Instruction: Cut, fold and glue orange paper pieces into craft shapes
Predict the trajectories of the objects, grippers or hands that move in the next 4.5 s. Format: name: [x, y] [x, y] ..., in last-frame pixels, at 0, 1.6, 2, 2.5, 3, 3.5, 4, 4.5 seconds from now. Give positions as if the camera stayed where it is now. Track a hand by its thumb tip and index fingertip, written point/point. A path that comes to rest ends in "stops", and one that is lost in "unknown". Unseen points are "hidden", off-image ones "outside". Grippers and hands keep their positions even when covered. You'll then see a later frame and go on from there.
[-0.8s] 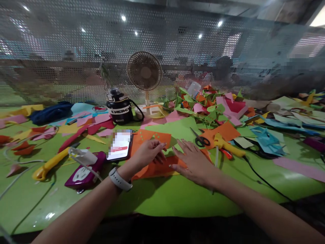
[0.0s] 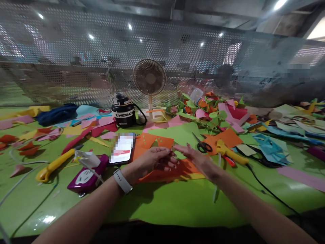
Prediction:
left hand: [173, 150]/[173, 156] [177, 153]/[178, 155] [177, 153]/[177, 155] [177, 157]/[176, 161] [177, 157]/[177, 160] [179, 156]/[179, 158] [175, 151]/[174, 154] [175, 148]/[174, 152]
right hand: [187, 145]/[173, 147] [185, 148]/[170, 146] [178, 150]/[171, 145] [175, 154]/[175, 154] [177, 152]/[179, 154] [176, 152]/[178, 153] [203, 148]/[202, 147] [201, 148]/[203, 148]

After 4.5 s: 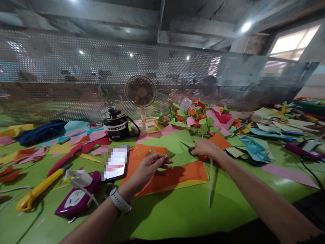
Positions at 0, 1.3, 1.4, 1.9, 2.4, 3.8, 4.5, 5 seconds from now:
black-handled scissors: [190, 149] [181, 171] [181, 171] [182, 167] [184, 163] [181, 168] stops
right hand: [194, 153]/[196, 153] [176, 179]/[185, 176] [176, 179]/[185, 176] [179, 174]/[187, 174] [182, 171]/[190, 169] [179, 176]/[187, 175] stops

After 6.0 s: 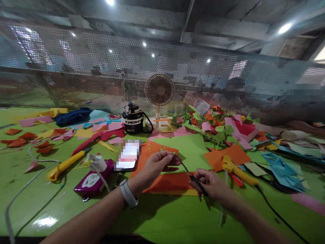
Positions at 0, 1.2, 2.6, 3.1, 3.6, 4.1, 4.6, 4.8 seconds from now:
black-handled scissors: [192, 178] [200, 167] hidden hidden [209, 169] stops
left hand: [176, 155]/[177, 160] [180, 157]/[180, 161] [163, 156]/[161, 159] [174, 156]/[169, 155] stops
right hand: [187, 185]/[195, 185] [204, 171]/[207, 171] [173, 154]/[175, 154] [172, 148]/[177, 150] [171, 150]/[174, 153] stops

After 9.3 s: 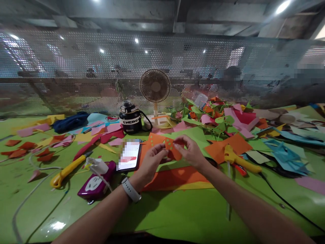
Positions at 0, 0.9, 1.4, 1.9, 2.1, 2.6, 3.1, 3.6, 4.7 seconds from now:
notched orange paper scrap: [165, 143] [171, 137] [171, 146] [168, 141] [175, 133] [209, 115] [213, 105] [215, 96] [215, 96]
left hand: [173, 150]/[169, 148] [171, 146]/[172, 147] [155, 138]/[154, 138] [150, 137]/[150, 135] [155, 137]/[154, 136] [163, 142]/[161, 141] [170, 145]/[168, 145] [174, 152]/[174, 154] [171, 170]/[172, 155]
right hand: [174, 144]/[174, 143] [180, 137]/[178, 132] [190, 126]/[189, 126] [181, 147]/[187, 149] [188, 131]/[190, 135] [224, 119]/[230, 127] unknown

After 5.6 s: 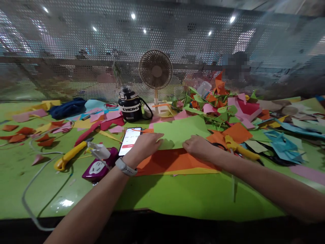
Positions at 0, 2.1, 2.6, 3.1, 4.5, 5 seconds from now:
left hand: [161, 139]/[164, 135] [171, 148]/[167, 142] [168, 165]/[170, 151] [170, 170]/[167, 150] [167, 166]/[165, 156] [168, 164]/[168, 166]
right hand: [190, 146]/[187, 148] [198, 162]/[194, 165] [200, 166]/[196, 166] [198, 163]/[196, 166] [194, 157]/[192, 160] [201, 155]/[202, 144]

